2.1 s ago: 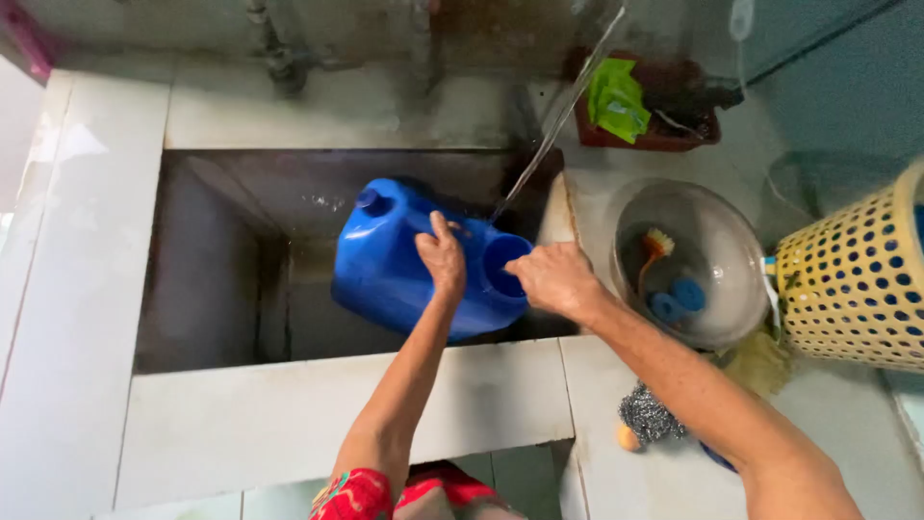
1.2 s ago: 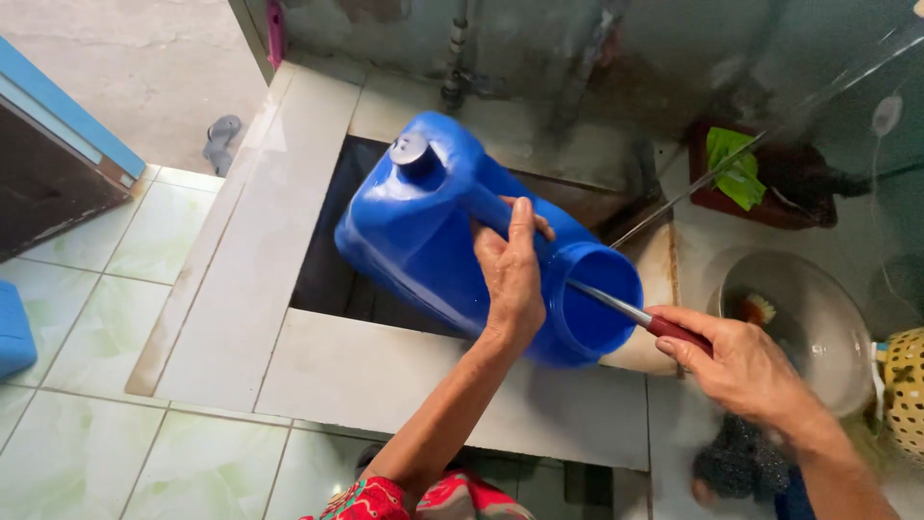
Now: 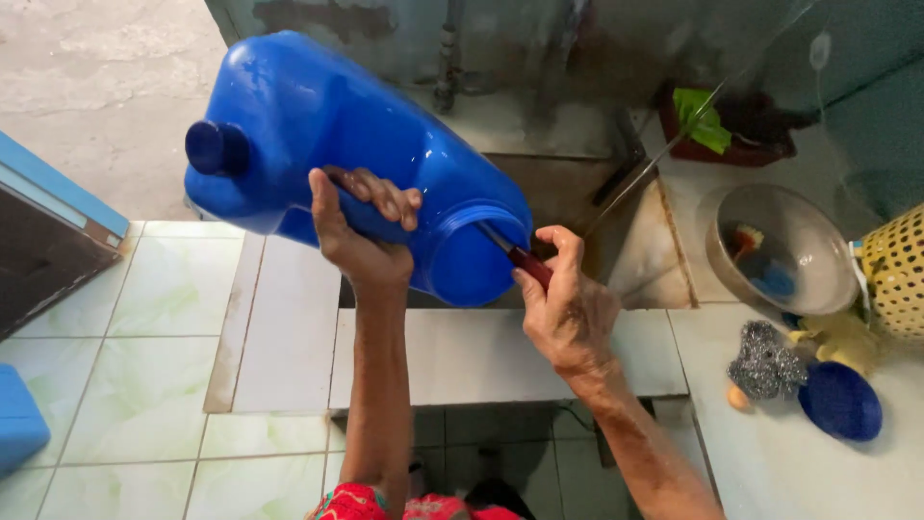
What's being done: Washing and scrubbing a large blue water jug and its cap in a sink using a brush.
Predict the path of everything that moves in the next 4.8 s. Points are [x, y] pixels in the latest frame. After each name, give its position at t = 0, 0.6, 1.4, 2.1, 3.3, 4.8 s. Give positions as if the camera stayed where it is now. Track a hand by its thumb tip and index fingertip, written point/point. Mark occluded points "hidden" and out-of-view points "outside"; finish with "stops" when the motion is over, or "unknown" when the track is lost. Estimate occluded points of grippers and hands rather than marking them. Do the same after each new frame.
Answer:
large blue water jug: [354, 159] [338, 173] [306, 155] [342, 147] [329, 143] [329, 140]
long metal brush with red grip and white head: [502, 243] [450, 240] [430, 249] [436, 230] [436, 213] [434, 279]
left hand: [305, 178]/[360, 200] [253, 237]/[288, 241] [224, 206]/[264, 200] [284, 205]/[311, 202] [276, 186]/[304, 190] [274, 206]/[296, 207]
right hand: [516, 272]/[545, 231] [509, 280]/[502, 258] [507, 324]/[484, 283] [464, 290]/[459, 255] [467, 279]/[462, 240] [475, 403]/[478, 336]

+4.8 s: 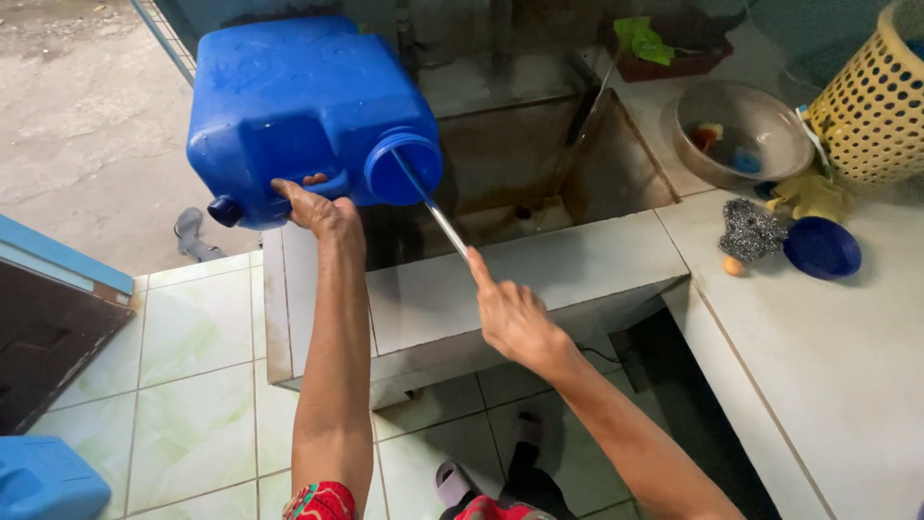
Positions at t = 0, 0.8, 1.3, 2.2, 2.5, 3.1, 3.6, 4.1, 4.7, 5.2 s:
large blue water jug: [306, 113] [314, 132] [313, 123] [344, 122] [344, 115] [338, 110] [342, 112] [340, 115] [340, 119] [336, 109]
long metal brush with red grip and white head: [430, 204] [466, 256] [438, 221] [484, 202] [425, 210] [482, 214] [453, 210] [408, 207] [418, 206] [469, 225]
left hand: [270, 182]/[289, 185] [268, 219]/[287, 197] [293, 206]/[313, 198] [373, 210]/[339, 208] [366, 205]/[339, 206] [373, 199]/[348, 207] [372, 201]/[347, 205] [370, 200]/[347, 205] [370, 203]/[346, 207] [382, 200]/[359, 205]
right hand: [493, 305]/[481, 246] [579, 347]/[547, 287] [508, 281]/[490, 243] [573, 238]/[536, 217] [436, 225]/[425, 198] [609, 294]/[585, 255] [522, 254]/[503, 230] [426, 242]/[418, 211] [446, 250]/[435, 216] [545, 332]/[528, 293]

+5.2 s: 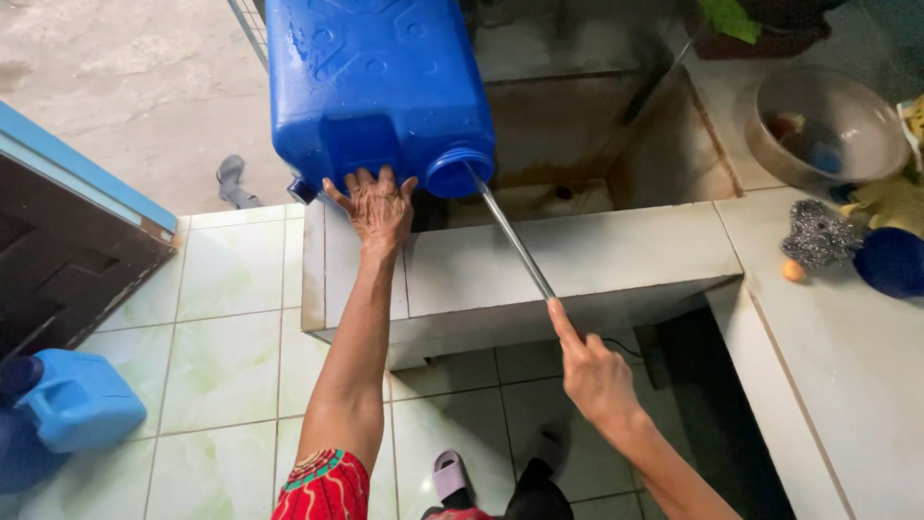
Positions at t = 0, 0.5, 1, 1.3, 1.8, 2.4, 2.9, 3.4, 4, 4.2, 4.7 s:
large blue water jug: [375, 79] [371, 81] [363, 83] [386, 91] [312, 84] [386, 85] [404, 98] [380, 80] [363, 78] [371, 72] [381, 67]
long metal brush with red grip and white head: [501, 221] [500, 232] [471, 195] [453, 229] [417, 226] [442, 228] [486, 217] [436, 203] [440, 211] [452, 196] [470, 193]
left hand: [414, 182]/[389, 183] [412, 180]/[388, 178] [400, 185]/[376, 180] [368, 198]/[355, 197] [325, 168]/[310, 157] [472, 92]/[449, 66] [445, 90]/[425, 62] [413, 96]/[388, 84] [420, 61]/[388, 46] [434, 56]/[400, 42] [461, 28]/[414, 16]
right hand: [567, 344]/[554, 302] [575, 387]/[554, 335] [493, 266]/[486, 218] [478, 329]/[489, 284] [466, 324]/[463, 274] [444, 294]/[458, 240] [568, 310]/[556, 244] [496, 285]/[479, 233] [538, 327]/[508, 251] [526, 296]/[507, 229] [538, 274]/[518, 216]

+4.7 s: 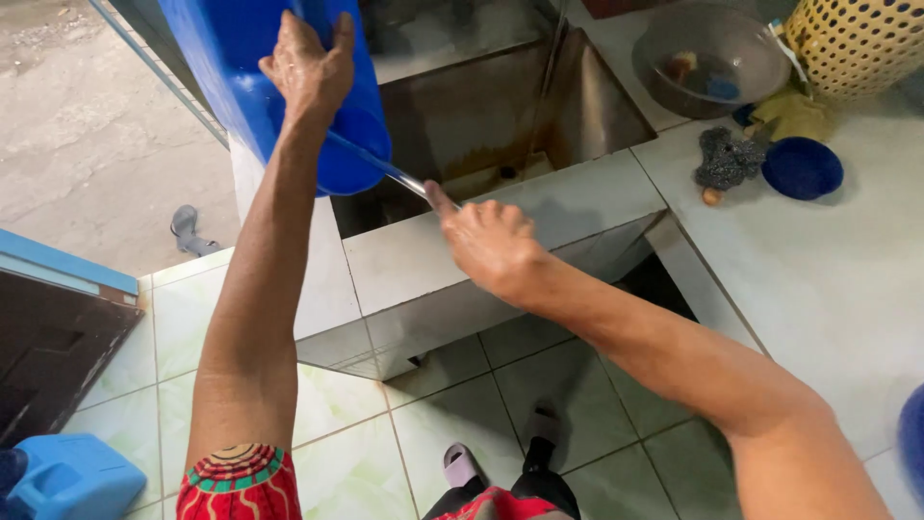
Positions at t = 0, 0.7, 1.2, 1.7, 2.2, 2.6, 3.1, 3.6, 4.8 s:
large blue water jug: [282, 72] [290, 77] [305, 71] [327, 70] [313, 72] [281, 80] [268, 91] [285, 101] [267, 101]
long metal brush with red grip and white head: [384, 166] [362, 157] [354, 161] [349, 187] [348, 177] [346, 197] [358, 220] [350, 203] [342, 273]
left hand: [348, 19]/[301, 18] [355, 58]/[324, 70] [368, 58]/[341, 70] [391, 71]/[362, 75] [367, 64]/[338, 77] [321, 50]/[303, 61] [297, 53]/[282, 79] [334, 48]/[291, 38] [378, 90]/[343, 75]
right hand: [467, 229]/[436, 179] [383, 203]/[373, 164] [389, 206]/[381, 207] [381, 218]/[377, 221] [381, 223]/[368, 216] [396, 260]/[378, 214] [471, 326]/[447, 264] [444, 275]/[395, 217] [389, 308]/[344, 253]

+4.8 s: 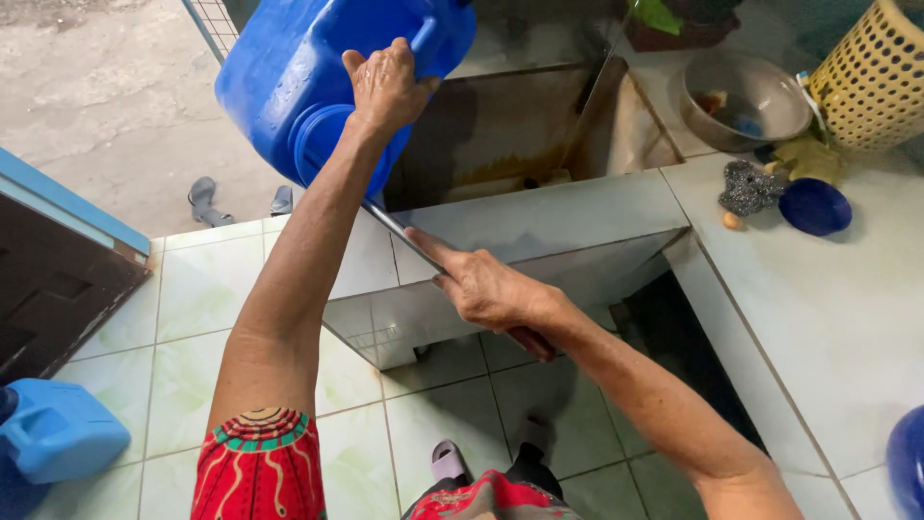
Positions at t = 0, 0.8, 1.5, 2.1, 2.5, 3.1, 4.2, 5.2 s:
large blue water jug: [332, 72] [360, 89] [364, 89] [373, 76] [372, 64] [371, 51] [363, 50] [361, 60]
long metal brush with red grip and white head: [394, 228] [441, 220] [437, 199] [444, 152] [432, 178] [408, 197] [430, 191] [458, 200]
left hand: [434, 78]/[405, 60] [458, 156]/[447, 148] [452, 166]/[440, 155] [408, 151]/[375, 97] [400, 128]/[367, 81] [395, 126]/[359, 82] [399, 127]/[366, 84] [403, 126]/[369, 83]
right hand: [430, 269]/[401, 209] [437, 253]/[443, 214] [434, 229]/[432, 204] [441, 175]/[446, 166] [451, 218]/[446, 230] [415, 225]/[413, 206] [456, 238]/[464, 253] [532, 310]/[545, 318]

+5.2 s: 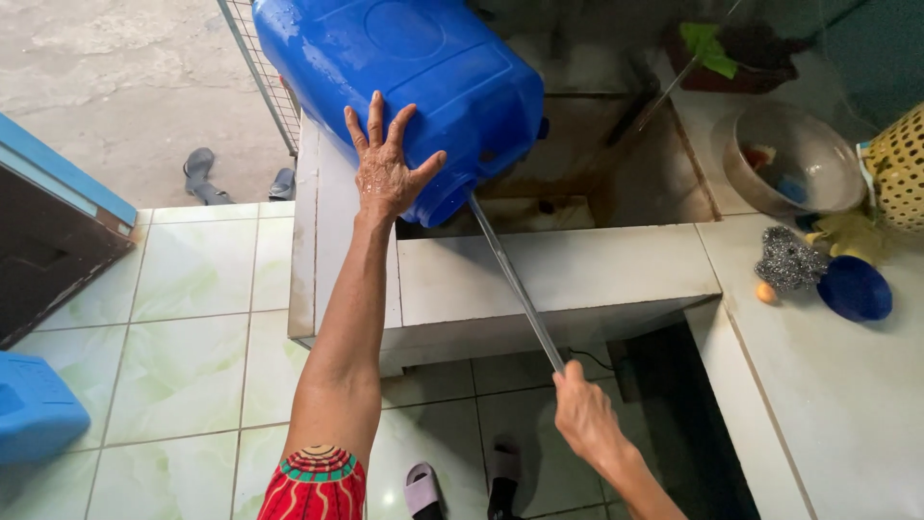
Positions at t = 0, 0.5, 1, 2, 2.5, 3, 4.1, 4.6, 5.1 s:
large blue water jug: [409, 84] [405, 76] [418, 75] [440, 77] [435, 61] [416, 77] [436, 66] [500, 102] [572, 174]
long metal brush with red grip and white head: [504, 266] [524, 251] [702, 346] [906, 247] [902, 217] stops
left hand: [444, 160]/[413, 109] [441, 161]/[413, 111] [439, 163]/[411, 114] [417, 140]/[368, 116] [423, 123]/[361, 104] [361, 86]/[316, 104] [355, 109]/[373, 78] [462, 186]/[483, 164] [524, 215]/[519, 211]
right hand: [556, 376]/[570, 385] [553, 309]/[565, 317] [805, 440]/[803, 433] [887, 361]/[892, 359] [568, 168]/[545, 176] [506, 163]/[494, 152] [564, 114]/[550, 109] [636, 90]/[639, 84] [615, 133]/[606, 108]

